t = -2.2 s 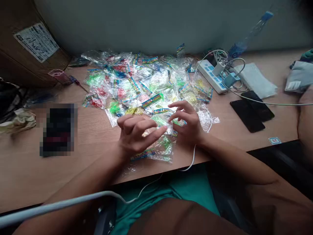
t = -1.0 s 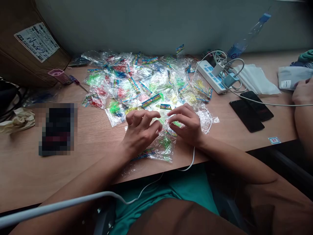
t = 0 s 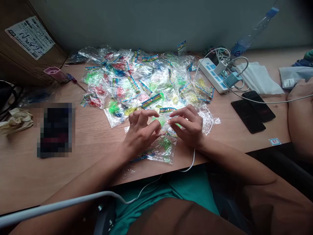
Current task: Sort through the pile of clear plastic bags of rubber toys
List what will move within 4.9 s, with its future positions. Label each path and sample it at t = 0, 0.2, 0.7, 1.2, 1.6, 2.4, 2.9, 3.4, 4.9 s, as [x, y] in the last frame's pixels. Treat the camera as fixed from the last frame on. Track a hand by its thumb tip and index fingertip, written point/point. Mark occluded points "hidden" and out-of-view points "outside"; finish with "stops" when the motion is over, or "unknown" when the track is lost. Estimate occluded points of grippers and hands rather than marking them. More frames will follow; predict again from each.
clear bag with green toy and blue header: [164, 122] [164, 121] [164, 122] [164, 121] [165, 120] [165, 120] [166, 117] [167, 118] [168, 118]
left hand: [159, 128]/[157, 130] [159, 128]/[157, 130] [161, 129]/[157, 131] [157, 126]/[155, 133] [159, 124]/[156, 125] [163, 130]/[158, 128] [160, 128]/[157, 134] [166, 135]/[166, 136] [155, 124]/[154, 133]
right hand: [172, 120]/[170, 125] [172, 119]/[170, 125] [171, 121]/[171, 126] [171, 120]/[172, 126] [173, 118]/[173, 124] [174, 118]/[174, 122] [177, 114]/[176, 118] [175, 118]/[174, 122] [177, 120]/[175, 111]

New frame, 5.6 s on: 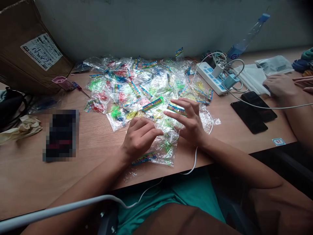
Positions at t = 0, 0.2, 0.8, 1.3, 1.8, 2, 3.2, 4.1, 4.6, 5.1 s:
clear bag with green toy and blue header: [170, 121] [170, 125] [173, 124] [174, 125] [171, 130] [172, 129] [166, 120] [165, 107] [165, 107] [162, 106]
left hand: [158, 130]/[161, 135] [160, 132]/[162, 139] [161, 132]/[162, 137] [162, 131]/[167, 131] [159, 128]/[164, 130] [160, 130]/[165, 132] [156, 131]/[158, 131] [154, 126]/[156, 121] [154, 126]/[158, 124] [157, 125]/[154, 116]
right hand: [170, 121]/[165, 117] [172, 120]/[168, 122] [175, 118]/[171, 120] [173, 121]/[165, 119] [168, 128]/[159, 126] [170, 124]/[165, 127] [167, 129]/[161, 131] [167, 125]/[160, 118] [166, 125]/[162, 124] [166, 126]/[164, 126]

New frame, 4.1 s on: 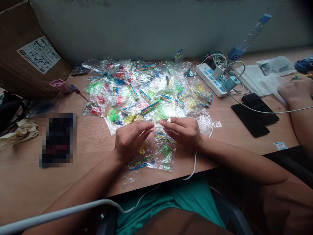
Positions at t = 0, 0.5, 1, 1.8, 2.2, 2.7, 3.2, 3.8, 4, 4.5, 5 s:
clear bag with green toy and blue header: [164, 112] [164, 112] [161, 111] [156, 109] [156, 111] [158, 114] [163, 115] [158, 119] [153, 122] [188, 106] [172, 104]
clear bag with yellow toy and blue header: [140, 152] [140, 152] [140, 152] [140, 152] [140, 152] [140, 152] [140, 152] [140, 152] [140, 152] [140, 152] [139, 145]
left hand: [153, 131]/[155, 127] [153, 131]/[156, 129] [156, 130]/[153, 122] [155, 128]/[147, 117] [154, 129]/[151, 118] [154, 131]/[154, 115] [154, 131]/[149, 107] [156, 135]/[147, 109] [158, 133]/[149, 111] [156, 135]/[147, 110] [152, 133]/[151, 117]
right hand: [166, 130]/[159, 124] [165, 130]/[161, 129] [165, 131]/[163, 132] [166, 128]/[165, 130] [166, 128]/[173, 131] [166, 128]/[173, 128] [170, 130]/[170, 136] [163, 141]/[162, 140] [163, 145]/[168, 141] [181, 116]/[181, 113] [172, 128]/[172, 119]

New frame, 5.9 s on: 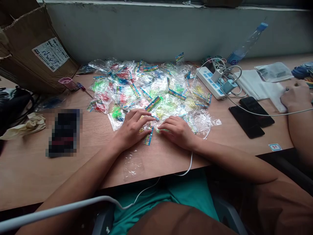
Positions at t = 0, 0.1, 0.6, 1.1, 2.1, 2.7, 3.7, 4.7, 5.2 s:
small clear plastic wrapper: [132, 168] [132, 168] [131, 164] [131, 156] [131, 139] [127, 141] [143, 150] [140, 144] [130, 144]
bunch of clear plastic scraps: [201, 122] [201, 122] [201, 122] [205, 121] [222, 129] [232, 126] [212, 129] [213, 146] [213, 146]
left hand: [151, 128]/[155, 120] [146, 124]/[152, 119] [126, 179]/[132, 162] unknown
right hand: [160, 130]/[158, 131] [161, 130]/[159, 132] [160, 131]/[159, 132] [203, 126]/[203, 116] [240, 117]/[251, 115] [199, 137]/[212, 134] [205, 118]/[211, 115] [214, 104]/[223, 96] [148, 124]/[139, 108]

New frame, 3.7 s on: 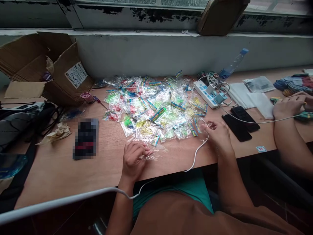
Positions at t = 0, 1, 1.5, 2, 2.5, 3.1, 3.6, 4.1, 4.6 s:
clear bag with yellow toy and blue header: [146, 135] [146, 135] [146, 135] [146, 135] [147, 137] [145, 137] [138, 136] stops
small clear plastic wrapper: [153, 152] [150, 147] [142, 147] [148, 146] hidden hidden [138, 148] stops
bunch of clear plastic scraps: [208, 134] [207, 147] stops
clear bag with colorful header: hidden hidden [136, 134] [136, 139] [140, 142] [137, 139] [116, 145] [114, 148] [118, 155]
left hand: [152, 150]/[148, 156] [148, 148]/[150, 148] [138, 147]/[145, 137] [139, 146]/[143, 133] [134, 145]/[138, 132] [139, 145]/[146, 135] [116, 143]/[124, 138] [117, 144]/[118, 148] [116, 145]/[118, 145]
right hand: [202, 124]/[207, 122] [209, 114]/[216, 107] [158, 130]/[151, 118] [151, 140]/[149, 122] [154, 134]/[153, 123] [159, 138]/[156, 138] [172, 118]/[173, 117] [160, 136]/[155, 120] [127, 123]/[129, 121]

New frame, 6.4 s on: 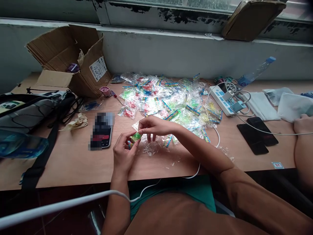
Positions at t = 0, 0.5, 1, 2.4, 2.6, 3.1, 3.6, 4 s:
left hand: [140, 139]/[136, 133] [141, 140]/[139, 143] [141, 139]/[138, 144] [146, 143]/[140, 130] [150, 145]/[146, 136] [153, 146]/[151, 143] [152, 143]/[151, 143] [149, 141]/[150, 142]
right hand: [137, 136]/[142, 134] [156, 124]/[163, 128] [180, 105]/[183, 113] [164, 133]/[154, 137] [161, 140]/[152, 148] [179, 117]/[173, 122] [235, 74]/[226, 75] [253, 65]/[250, 64]

